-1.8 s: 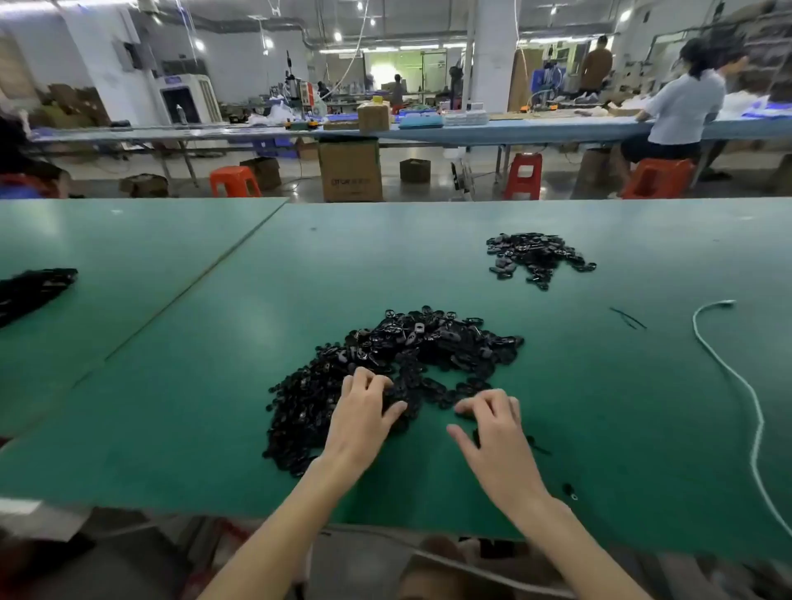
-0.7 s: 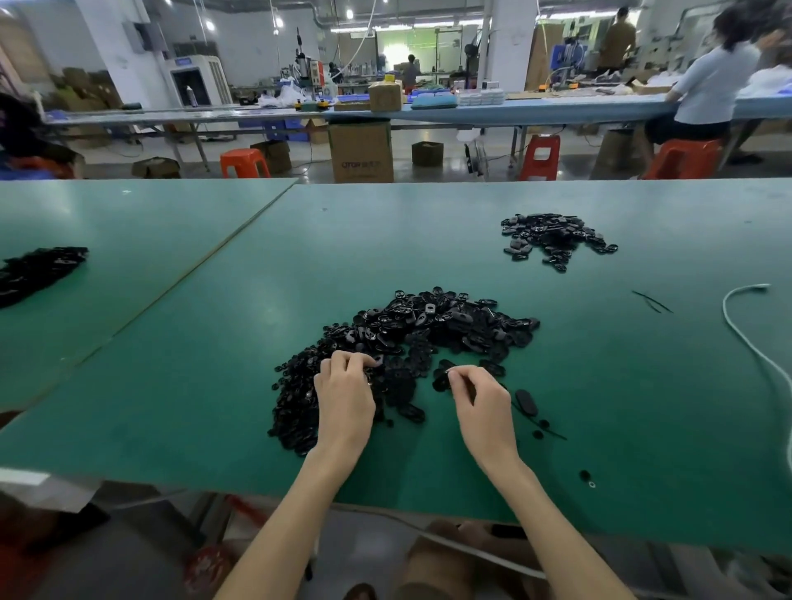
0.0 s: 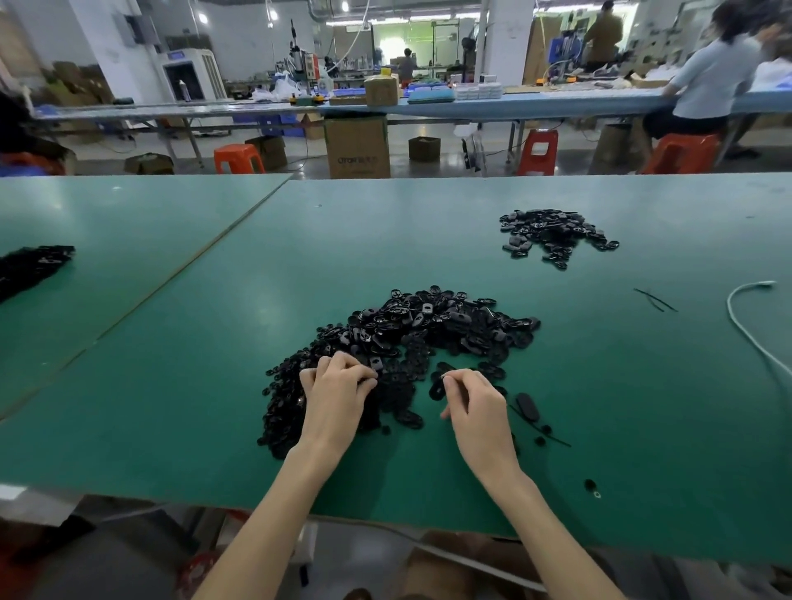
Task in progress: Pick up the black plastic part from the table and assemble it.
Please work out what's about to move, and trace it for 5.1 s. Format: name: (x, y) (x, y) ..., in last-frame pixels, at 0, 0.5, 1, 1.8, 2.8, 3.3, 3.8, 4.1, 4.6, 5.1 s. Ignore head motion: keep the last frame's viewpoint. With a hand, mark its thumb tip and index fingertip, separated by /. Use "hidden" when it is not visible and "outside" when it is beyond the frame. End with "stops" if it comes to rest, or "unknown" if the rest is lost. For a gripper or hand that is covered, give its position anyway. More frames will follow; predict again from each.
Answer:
black oval plastic part: (438, 388) (439, 393) (448, 383) (452, 380) (446, 380) (448, 382) (449, 380) (441, 382) (439, 377) (448, 380)
left hand: (373, 376)/(375, 371) (384, 373)/(383, 376) (438, 377)/(438, 376) (435, 380)/(430, 373) (440, 385)/(435, 385) (441, 386)/(438, 388) (443, 384)/(440, 387) (435, 386)/(428, 386) (440, 381)/(439, 377) (444, 390)/(453, 364)
right hand: (450, 380)/(441, 384) (453, 377)/(443, 382) (461, 373)/(454, 376) (472, 380)/(463, 368) (451, 389)/(455, 382) (455, 387)/(455, 377) (453, 387)/(457, 379) (443, 394)/(448, 387) (450, 386)/(452, 383) (454, 381)/(456, 375)

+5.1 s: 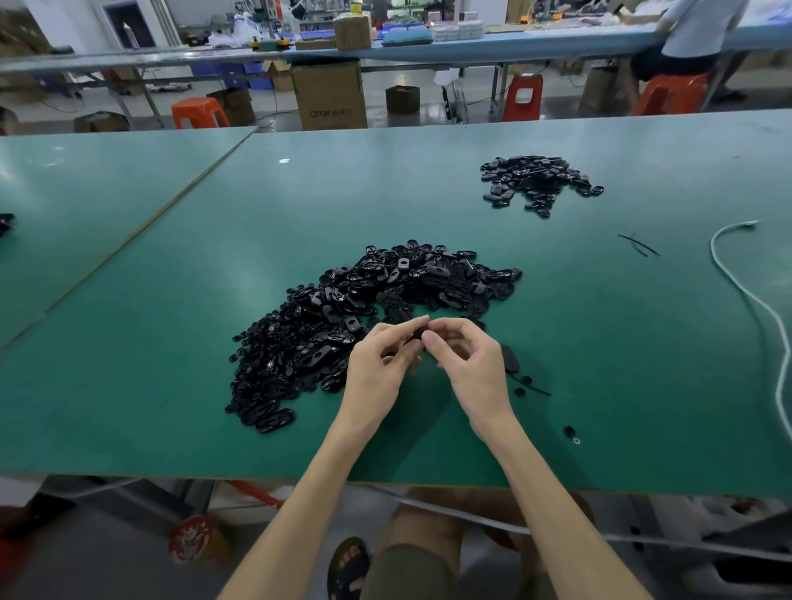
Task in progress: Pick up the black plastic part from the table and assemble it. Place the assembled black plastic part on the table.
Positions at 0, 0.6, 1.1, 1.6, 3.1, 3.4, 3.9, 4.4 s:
black oval plastic part: (420, 334) (425, 341) (417, 342) (419, 341) (423, 338) (433, 325) (506, 310) (579, 312)
left hand: (417, 344)/(424, 317) (419, 346)/(425, 330) (412, 352)/(421, 340) (417, 347)/(421, 332) (416, 344)/(422, 328) (373, 335)/(389, 315) (397, 346)/(400, 327) (396, 371)/(392, 365)
right hand: (426, 335)/(428, 329) (429, 339)/(433, 339) (423, 345)/(425, 343) (426, 340)/(430, 334) (435, 339)/(430, 329) (451, 329)/(445, 316) (513, 316)/(515, 300) (525, 339)/(537, 314)

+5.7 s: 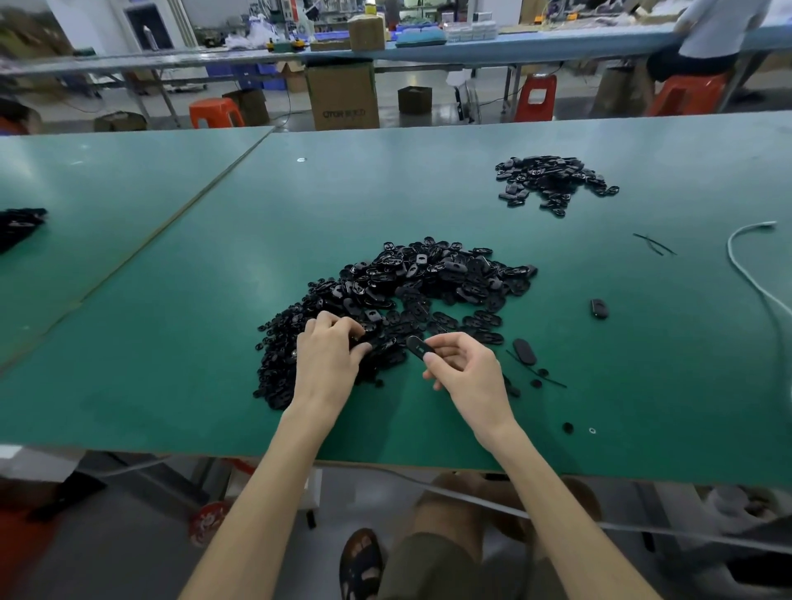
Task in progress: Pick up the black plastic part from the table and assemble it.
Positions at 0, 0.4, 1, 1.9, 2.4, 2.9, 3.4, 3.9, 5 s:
black oval plastic part: (420, 348) (418, 347) (424, 344) (424, 343) (432, 339) (447, 330) (443, 332) stops
left hand: (366, 341)/(359, 329) (368, 335)/(366, 333) (377, 324)/(385, 320) (388, 331)/(392, 316) (403, 335)/(404, 327) (437, 341)/(435, 332) stops
right hand: (429, 359)/(429, 349) (427, 358)/(427, 348) (433, 354)/(433, 345) (429, 353)/(428, 339) (432, 350)/(439, 342) (449, 338)/(454, 337) (442, 347)/(448, 339) (450, 330)/(448, 335) (448, 337)/(446, 339)

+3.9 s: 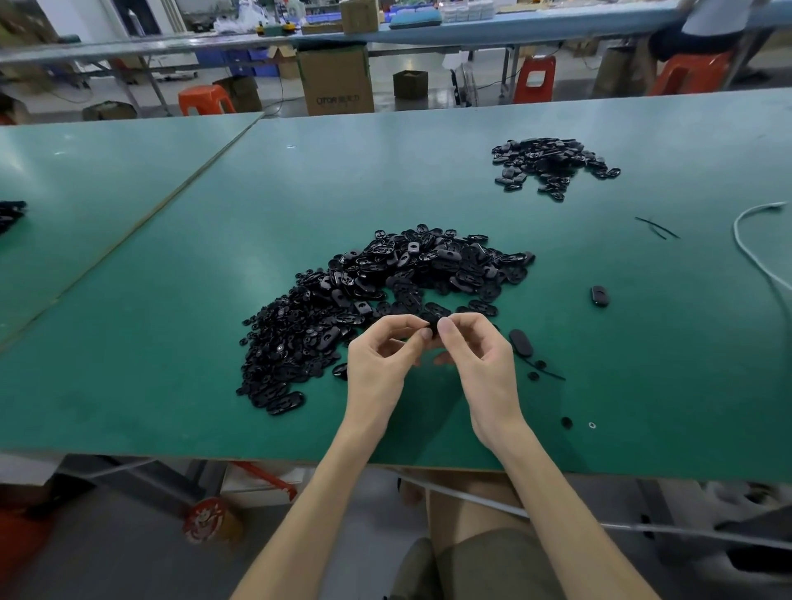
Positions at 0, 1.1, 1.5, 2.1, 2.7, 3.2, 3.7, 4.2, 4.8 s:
black oval plastic part: (434, 325) (432, 327) (420, 326) (407, 323) (430, 331) (429, 334) (429, 334) (428, 334) (425, 323)
left hand: (426, 334)/(426, 326) (425, 331)/(424, 322) (419, 329)/(414, 319) (403, 324)/(409, 324) (428, 342)/(434, 317) (421, 342)/(434, 320) (423, 342)/(431, 321) (422, 341)/(432, 323) (413, 327)/(422, 316)
right hand: (442, 322)/(440, 327) (440, 330)/(438, 331) (435, 331)/(432, 339) (424, 336)/(424, 336) (439, 332)/(438, 325) (438, 336)/(436, 335) (438, 337)/(436, 337) (435, 334)/(435, 336) (439, 332)/(435, 321)

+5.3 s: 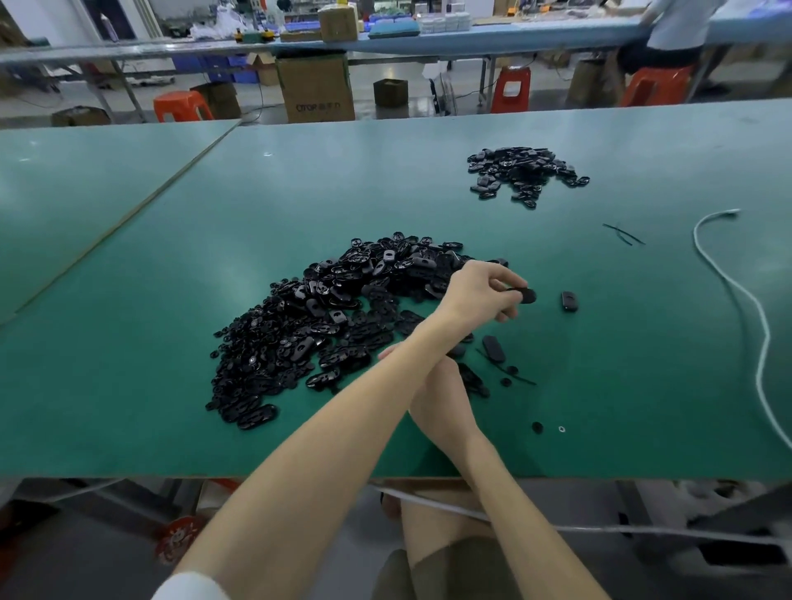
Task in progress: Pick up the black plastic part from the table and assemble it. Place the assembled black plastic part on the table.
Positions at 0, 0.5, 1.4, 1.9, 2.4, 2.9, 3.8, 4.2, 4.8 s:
black oval plastic part: (521, 294) (551, 323) stops
black oval plastic part: hidden hidden hidden hidden (386, 362) (393, 360) (389, 350) (418, 352) (422, 359)
left hand: (510, 296)/(516, 289) (497, 293)/(514, 278) (334, 340)/(359, 333) (341, 331)/(345, 322) (346, 341)/(344, 333) (358, 341)/(357, 337) (355, 315)/(359, 321) (377, 309)/(382, 315) (379, 312)/(388, 318)

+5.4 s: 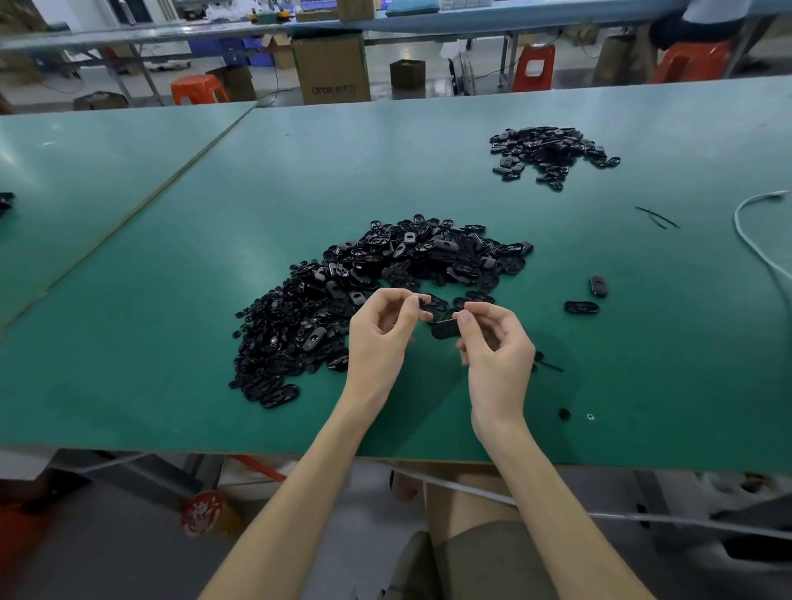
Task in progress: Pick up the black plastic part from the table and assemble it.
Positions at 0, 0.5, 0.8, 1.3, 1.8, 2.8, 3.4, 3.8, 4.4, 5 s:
black oval plastic part: (448, 328) (445, 322) (446, 322) (440, 311) (438, 309) (446, 311) (441, 315) (433, 308) (430, 308) (444, 318)
left hand: (412, 299)/(419, 301) (431, 316)/(438, 318) (433, 316)/(436, 318) (426, 313)/(428, 317) (424, 310)/(426, 316) (436, 316)/(444, 307) (435, 315)/(435, 315) (432, 312)/(424, 299) (425, 310)/(424, 300) (438, 324)/(445, 308)
right hand: (465, 313)/(467, 308) (457, 316)/(465, 305) (456, 317)/(465, 305) (440, 332)/(448, 294) (442, 322)/(446, 302) (445, 323)/(452, 303) (448, 321)/(448, 308) (444, 320)/(445, 299) (442, 322)/(441, 307) (458, 318)/(457, 312)

